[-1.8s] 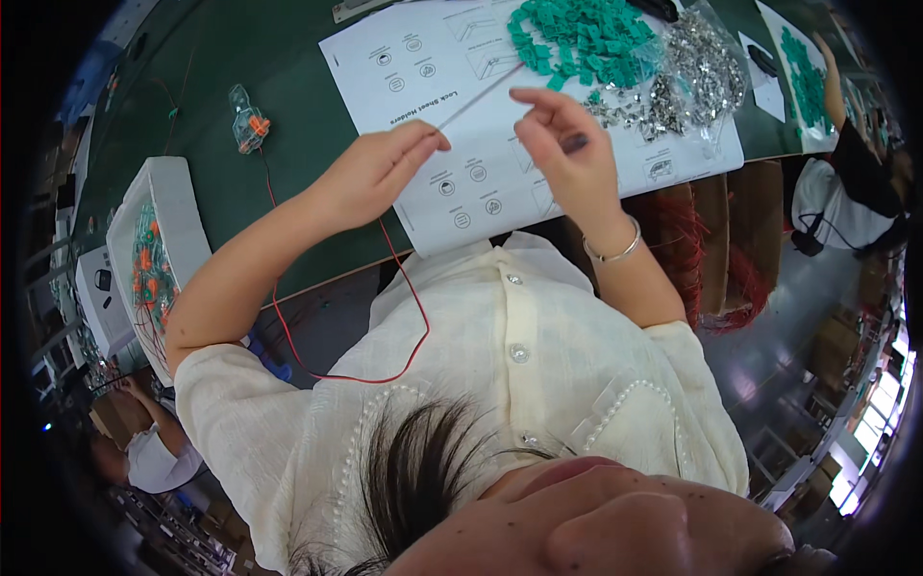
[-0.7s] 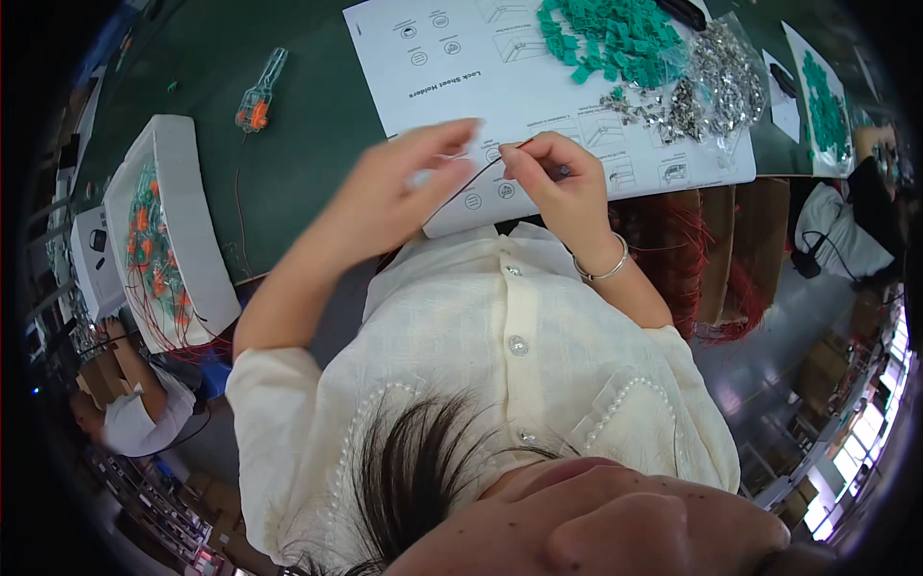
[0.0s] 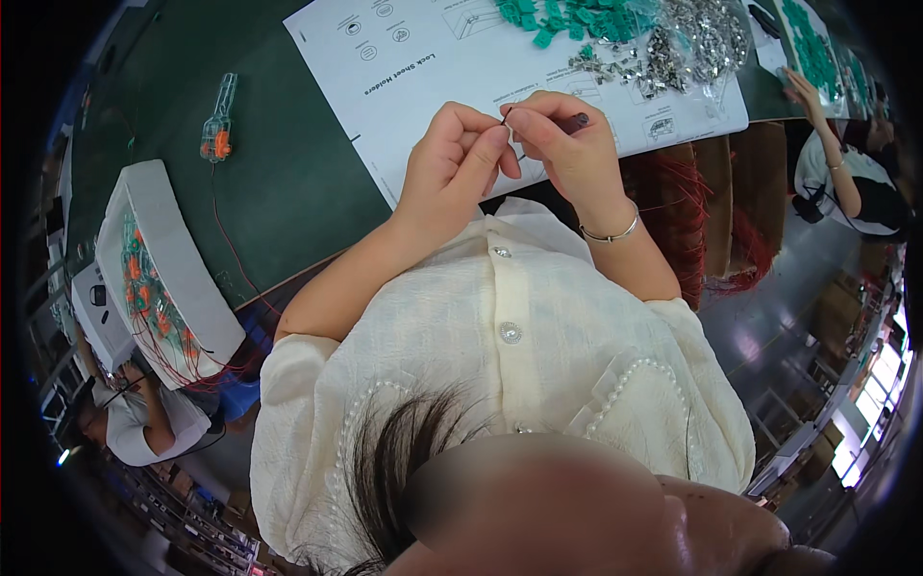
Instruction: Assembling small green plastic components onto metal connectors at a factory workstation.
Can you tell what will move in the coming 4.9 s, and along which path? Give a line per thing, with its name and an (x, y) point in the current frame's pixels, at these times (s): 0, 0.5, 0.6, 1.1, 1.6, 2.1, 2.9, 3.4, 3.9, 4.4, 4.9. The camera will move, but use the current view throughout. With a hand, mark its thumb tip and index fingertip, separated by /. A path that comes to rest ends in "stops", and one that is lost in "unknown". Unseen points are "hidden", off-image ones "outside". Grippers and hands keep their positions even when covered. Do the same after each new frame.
small screwdriver with purple handle: (571, 125) (545, 118) (564, 73) (526, 100) (578, 102) (623, 106) (586, 115) (553, 129) (550, 133) (541, 136) (549, 170)
green plastic connector housing: (542, 39) (542, 39) (542, 39) (491, 88) (479, 115) stops
small metal terminal: hidden hidden hidden hidden hidden hidden (545, 103) (519, 133) (517, 149) (509, 157) (504, 201)
left hand: (495, 135)/(499, 137) (489, 137)/(492, 139) (470, 118)/(471, 119) (466, 123)/(469, 117) (462, 121)/(459, 117) (489, 139)/(492, 130) (489, 123)/(496, 126) (480, 143)/(499, 148) (483, 150)/(503, 157) (489, 162)/(504, 167) (503, 216)/(499, 202)
right hand: (510, 119)/(500, 112) (506, 116)/(503, 116) (532, 73)/(537, 51) (510, 98)/(502, 69) (492, 136)/(474, 116) (599, 96)/(607, 91) (556, 110)/(560, 103) (525, 135)/(518, 140) (524, 152)/(517, 152) (521, 161)/(515, 163) (526, 207)/(531, 198)

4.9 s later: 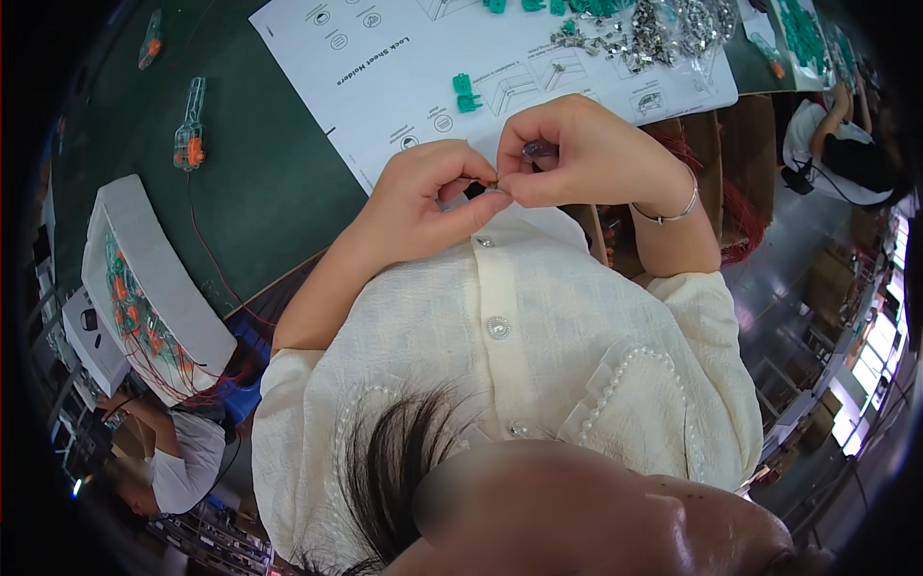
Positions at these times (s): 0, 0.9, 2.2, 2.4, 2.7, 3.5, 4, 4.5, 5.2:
small screwdriver with purple handle: (538, 151) (530, 137) (546, 103) (585, 117) (534, 155) (521, 179) (547, 132) (519, 115) (591, 92)
small metal terminal: (492, 186) (479, 131) hidden hidden hidden hidden hidden hidden hidden
left hand: (492, 201)/(486, 187) (467, 145)/(468, 146) (466, 120)/(464, 114) (466, 118)/(463, 114) (464, 123)/(463, 117) (467, 123)/(465, 118) stops
right hand: (516, 191)/(520, 181) (500, 147)/(494, 132) (510, 103)/(509, 97) (569, 94)/(570, 91) (521, 152)/(523, 139) (502, 162)/(507, 163) (529, 109)/(512, 124) (474, 101)/(488, 115) (569, 78)/(574, 67)

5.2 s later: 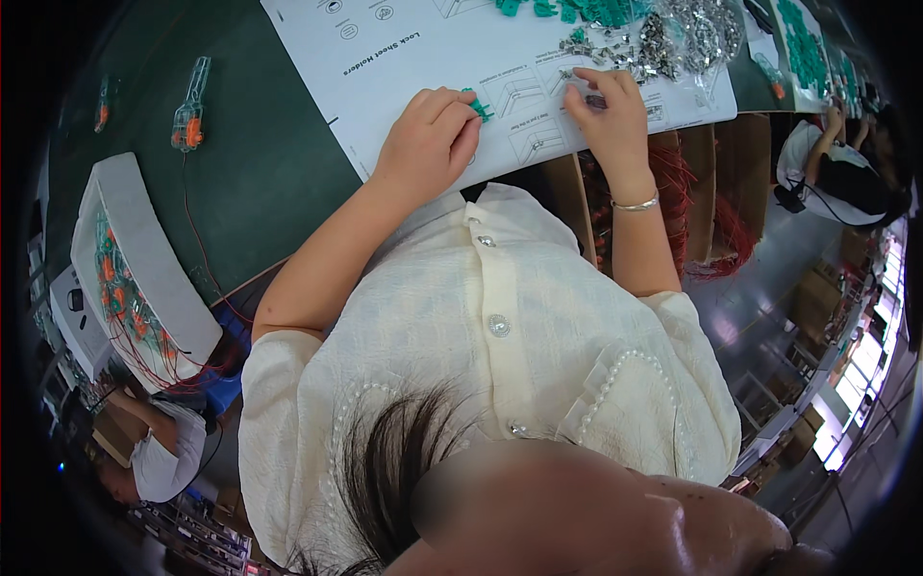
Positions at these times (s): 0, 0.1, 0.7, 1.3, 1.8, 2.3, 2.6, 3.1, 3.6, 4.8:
small screwdriver with purple handle: (593, 101) (585, 98) (523, 141) (522, 142) (520, 143) (520, 143) (521, 144) (520, 145) stops
small metal terminal: (567, 73) (564, 72) (490, 109) (488, 109) (487, 109) (488, 109) (489, 110) (488, 111) (487, 111) hidden
left hand: (473, 124)/(470, 118) (473, 124)/(469, 120) (478, 122)/(472, 119) (476, 123)/(471, 118) (476, 124)/(472, 119) (475, 123)/(471, 120) (477, 123)/(471, 120) (476, 123)/(471, 120) (475, 124)/(469, 120) (472, 122)/(489, 103)
right hand: (572, 86)/(578, 75) (564, 82)/(573, 72) (497, 120)/(504, 112) unknown

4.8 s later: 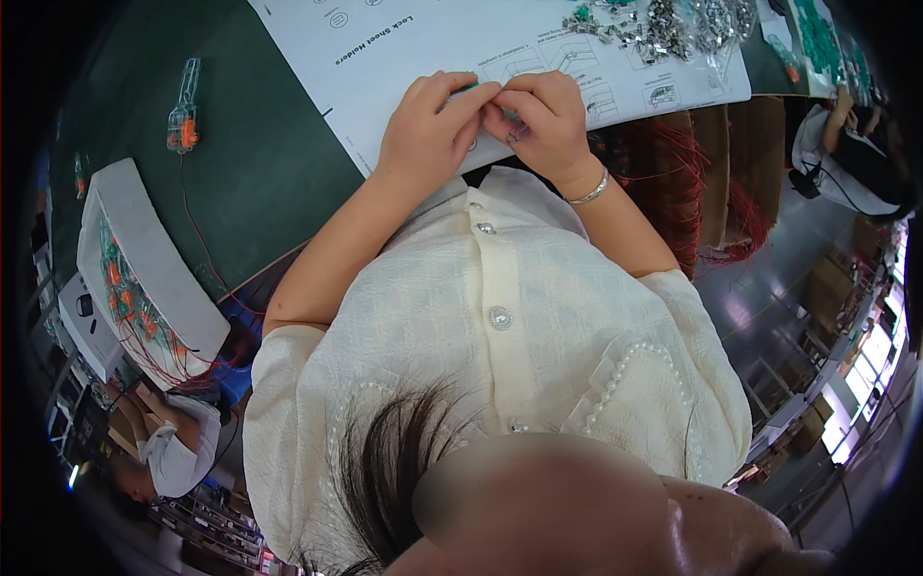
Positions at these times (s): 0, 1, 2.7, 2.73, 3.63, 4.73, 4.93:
small screwdriver with purple handle: (518, 131) (536, 98) (534, 88) (534, 88) (570, 80) hidden hidden
green plastic connector housing: (470, 89) (482, 97) (490, 97) (490, 97) (492, 93) (479, 91) (479, 89)
right hand: (491, 109)/(497, 102) (506, 107)/(509, 95) (510, 98)/(512, 88) (510, 98)/(511, 88) (523, 91)/(520, 77) (514, 157)/(508, 147) (515, 157)/(505, 148)

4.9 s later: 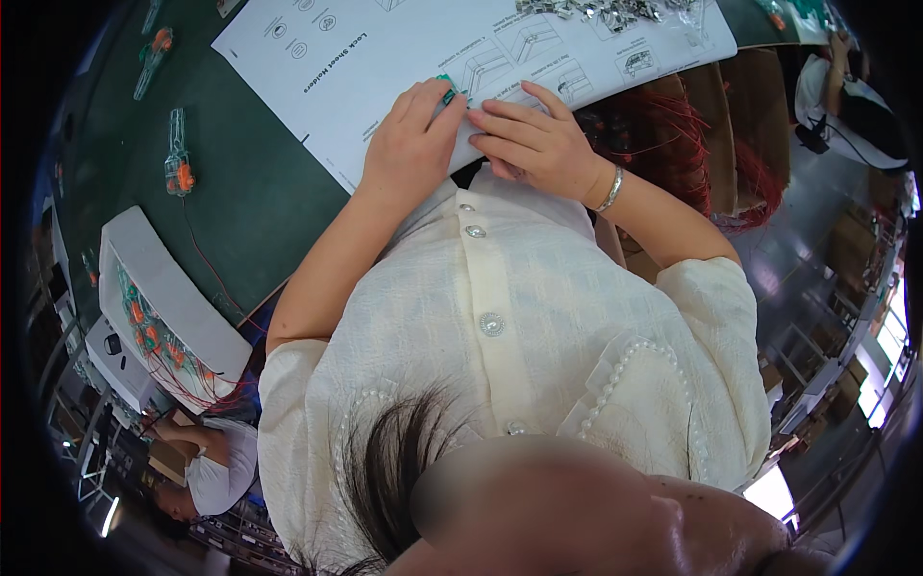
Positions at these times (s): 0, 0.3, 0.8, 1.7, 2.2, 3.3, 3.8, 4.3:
small screwdriver with purple handle: hidden (529, 98) (520, 98) (447, 65) (508, 91) (504, 121) (508, 128) (515, 110)
left hand: (451, 120)/(464, 98) (455, 116)/(454, 100) (454, 116)/(449, 107) (455, 123)/(448, 111) (456, 117)/(447, 112) (445, 111)/(436, 118) (446, 114)/(418, 124) (462, 124)/(455, 108)
right hand: (496, 151)/(484, 144) (532, 80)/(511, 102) (527, 73)/(502, 103) (410, 60)/(447, 77) (480, 69)/(484, 94) (478, 101)/(489, 116) (496, 114)/(491, 124) (509, 89)/(503, 110)

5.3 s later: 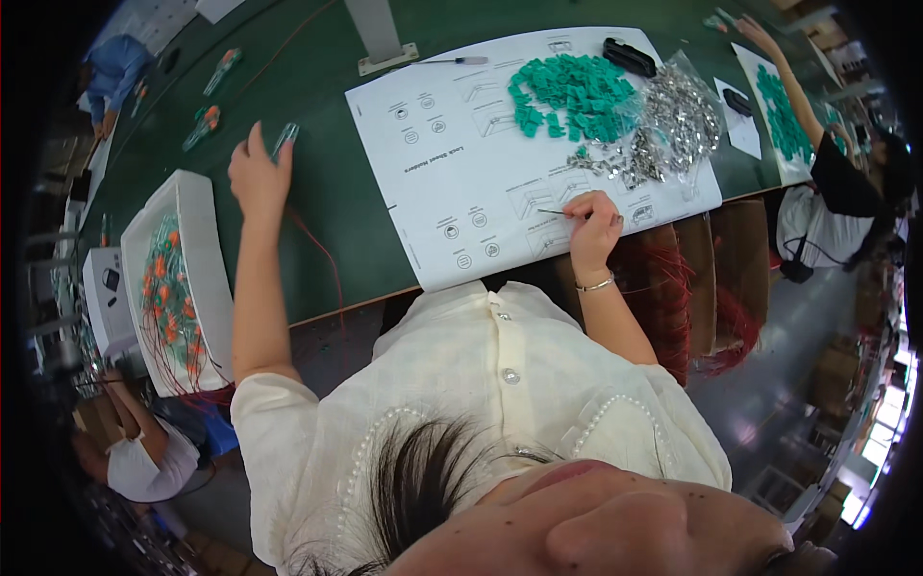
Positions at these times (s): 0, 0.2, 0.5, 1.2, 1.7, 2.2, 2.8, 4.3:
red wire lead with clear and orange plastic module: (278, 156) (285, 143) (194, 97) hidden hidden hidden hidden hidden
small screwdriver with purple handle: (575, 215) (583, 218) (668, 263) (675, 276) (681, 289) (829, 245) (805, 265) (529, 153)
red wire lead with clear and orange plastic module: hidden hidden hidden hidden (620, 274) (615, 250) (279, 90) (299, 134)
left hand: (277, 141)/(259, 135) (297, 146)/(275, 146) (187, 78)/(196, 87) (365, 175)/(359, 156) (452, 224)/(455, 200) (609, 271)/(632, 229) (248, 87)/(249, 73) (417, 132)/(424, 132)
right hand: (601, 197)/(577, 215) (614, 201)/(591, 220) (696, 247)/(682, 243) (596, 334)/(600, 340) (658, 284)/(652, 286) unknown

